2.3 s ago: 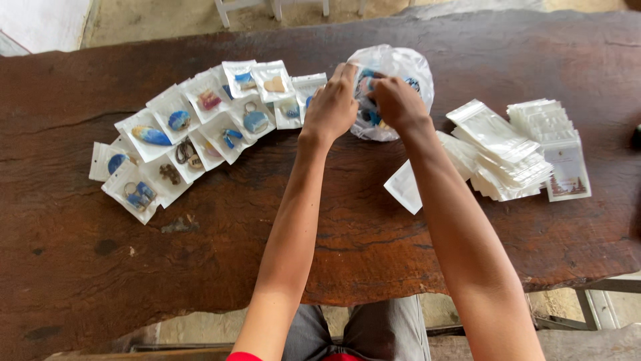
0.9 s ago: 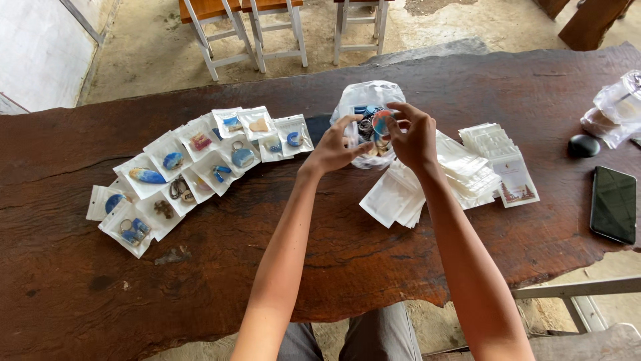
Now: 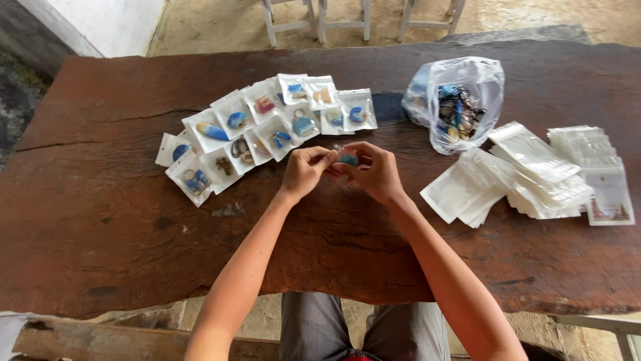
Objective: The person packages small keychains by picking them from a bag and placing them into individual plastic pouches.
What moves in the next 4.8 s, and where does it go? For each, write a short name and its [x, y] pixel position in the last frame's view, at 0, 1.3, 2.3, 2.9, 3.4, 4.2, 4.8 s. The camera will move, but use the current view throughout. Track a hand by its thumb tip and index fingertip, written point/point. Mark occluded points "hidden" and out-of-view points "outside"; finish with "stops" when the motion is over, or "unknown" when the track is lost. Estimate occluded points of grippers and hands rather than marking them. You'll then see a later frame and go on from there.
round blue and pink keychain: [348, 160] [341, 162] [345, 177] [346, 182] [350, 181] [342, 180] [342, 180]
small white zip pouch with clear front: [453, 192] [453, 192] [453, 192] [453, 192] [453, 192] [419, 159] [316, 147]
left hand: [343, 153]/[344, 160] [342, 150]/[344, 163] [339, 154]/[339, 164] [352, 195]/[352, 177] [356, 179]/[352, 163] [326, 165]/[336, 156] [323, 153]/[316, 154]
right hand: [337, 167]/[341, 148] [347, 158]/[350, 148] [349, 166]/[347, 162] [408, 151]/[401, 142] [475, 188]/[484, 171] [449, 154]/[453, 149] [341, 147]/[339, 148]

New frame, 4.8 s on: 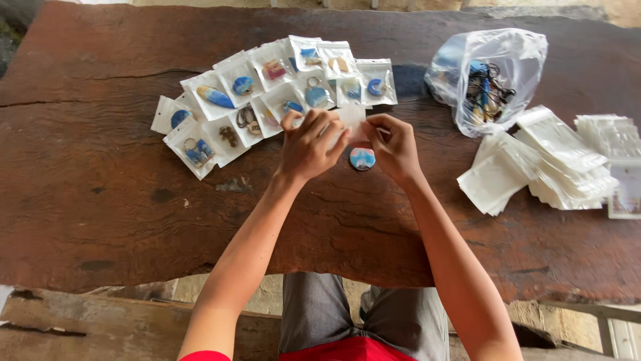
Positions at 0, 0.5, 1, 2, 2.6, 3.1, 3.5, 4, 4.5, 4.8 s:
small white zip pouch with clear front: [343, 122] [342, 120] [351, 118] [348, 124] [346, 123] [345, 126] [348, 127] [351, 125] [354, 126] [355, 132]
left hand: [350, 129]/[341, 129] [369, 131]/[354, 144] [358, 131]/[350, 143] [368, 138]/[358, 149] [358, 137]/[352, 151] [352, 142]/[345, 154] [349, 146]/[342, 156] [353, 142]/[347, 155] [365, 154]/[350, 136] [378, 157]/[367, 109]
right hand: [367, 123]/[363, 124] [357, 135]/[357, 138] [362, 137]/[361, 142] [367, 140]/[369, 151] [364, 145]/[366, 152] [361, 153]/[370, 158] [366, 142]/[370, 148] [371, 138]/[361, 142] [379, 134]/[364, 129] [375, 137]/[362, 133]

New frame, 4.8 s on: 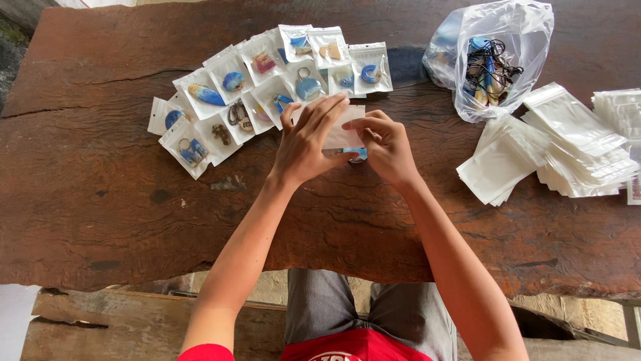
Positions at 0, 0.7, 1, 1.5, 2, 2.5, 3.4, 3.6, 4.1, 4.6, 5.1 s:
round blue and pink keychain: [357, 153] [357, 153] [357, 153] [355, 152] [369, 120] [352, 127] [345, 133] [342, 137] [336, 146] [335, 146] [343, 124]
small white zip pouch with clear front: [339, 126] [341, 137] [338, 134] [321, 124] [326, 128] [329, 129] [330, 132] [332, 136] [336, 141] [341, 141] [346, 124]
left hand: [363, 151]/[347, 101] [363, 155]/[353, 113] [355, 153]/[344, 113] [343, 140]/[323, 102] [351, 147]/[332, 106] [354, 150]/[337, 110] [354, 153]/[338, 113] [355, 158]/[342, 116] [361, 164]/[349, 122] [362, 165]/[352, 116] [350, 140]/[327, 90]
right hand: [361, 130]/[346, 126] [354, 131]/[335, 147] [362, 120]/[339, 137] [358, 158]/[360, 141] [376, 112]/[380, 104] [362, 121]/[361, 114] [359, 144]/[358, 125] [357, 145]/[356, 130] [356, 149]/[354, 139] [352, 142]/[349, 137] [359, 128]/[361, 123]

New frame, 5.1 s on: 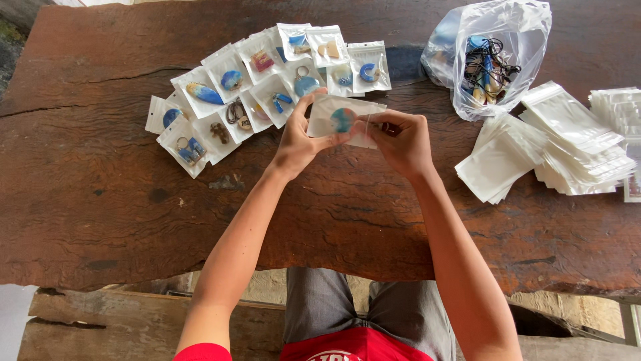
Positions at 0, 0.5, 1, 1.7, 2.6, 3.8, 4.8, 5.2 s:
round blue and pink keychain: [343, 120] [342, 121] [337, 121] [330, 122] [327, 122] [325, 122] [325, 125] [324, 128]
left hand: [350, 137]/[326, 88] [351, 137]/[337, 103] [351, 139]/[339, 109] [350, 139]/[335, 111] [349, 140]/[335, 113] [345, 123]/[339, 120] [346, 131]/[337, 122] [346, 136]/[334, 126]

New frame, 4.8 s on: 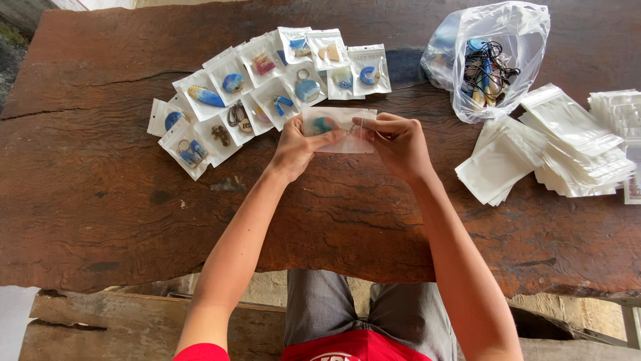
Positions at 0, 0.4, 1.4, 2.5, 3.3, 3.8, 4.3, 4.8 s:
round blue and pink keychain: [324, 127] [324, 131] [324, 141] [325, 137] [340, 153] [344, 156] [345, 160] [340, 159]
small white zip pouch with clear front: [340, 130] [339, 132] [337, 138] [336, 130] [348, 142] stops
left hand: [346, 133]/[337, 125] [346, 139]/[334, 129] [346, 145]/[330, 137] [355, 135]/[343, 122] [347, 135]/[342, 139] [349, 140]/[348, 134] [359, 146]/[354, 137] [361, 155]/[354, 139]

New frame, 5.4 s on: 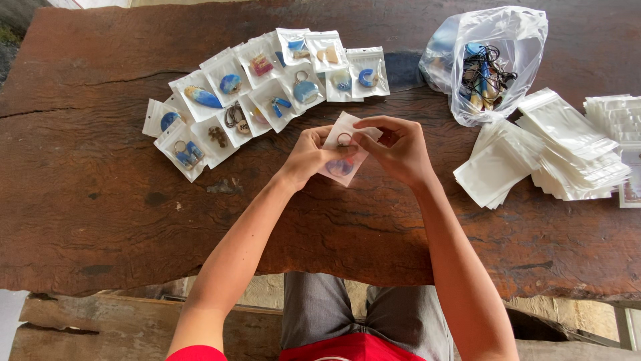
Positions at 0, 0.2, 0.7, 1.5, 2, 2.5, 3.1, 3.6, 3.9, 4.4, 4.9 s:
round blue and pink keychain: [340, 163] [342, 163] [341, 166] [343, 160] [342, 156] [344, 166] [353, 166] [353, 162] [356, 163] [349, 142] [349, 137]
small white zip pouch with clear front: [348, 149] [349, 149] [348, 151] [351, 145] [350, 144] [350, 152] [354, 151] [355, 147] [356, 148] [342, 127] [343, 123]
left hand: [361, 153]/[357, 139] [361, 154]/[356, 142] [360, 149]/[351, 146] [361, 151]/[347, 147] [358, 146]/[344, 149] [353, 135]/[350, 132] [349, 128]/[349, 130] [347, 128]/[347, 129] [344, 125]/[344, 129] [326, 110]/[322, 112] [348, 125]/[345, 124]
right hand: [357, 140]/[356, 128] [358, 141]/[357, 128] [358, 143]/[356, 121] [362, 141]/[368, 104] [359, 140]/[365, 107] [357, 145]/[357, 115] [356, 132]/[358, 132] [357, 129]/[365, 139] [362, 128]/[371, 142] [348, 134]/[348, 136] [351, 137]/[353, 135]

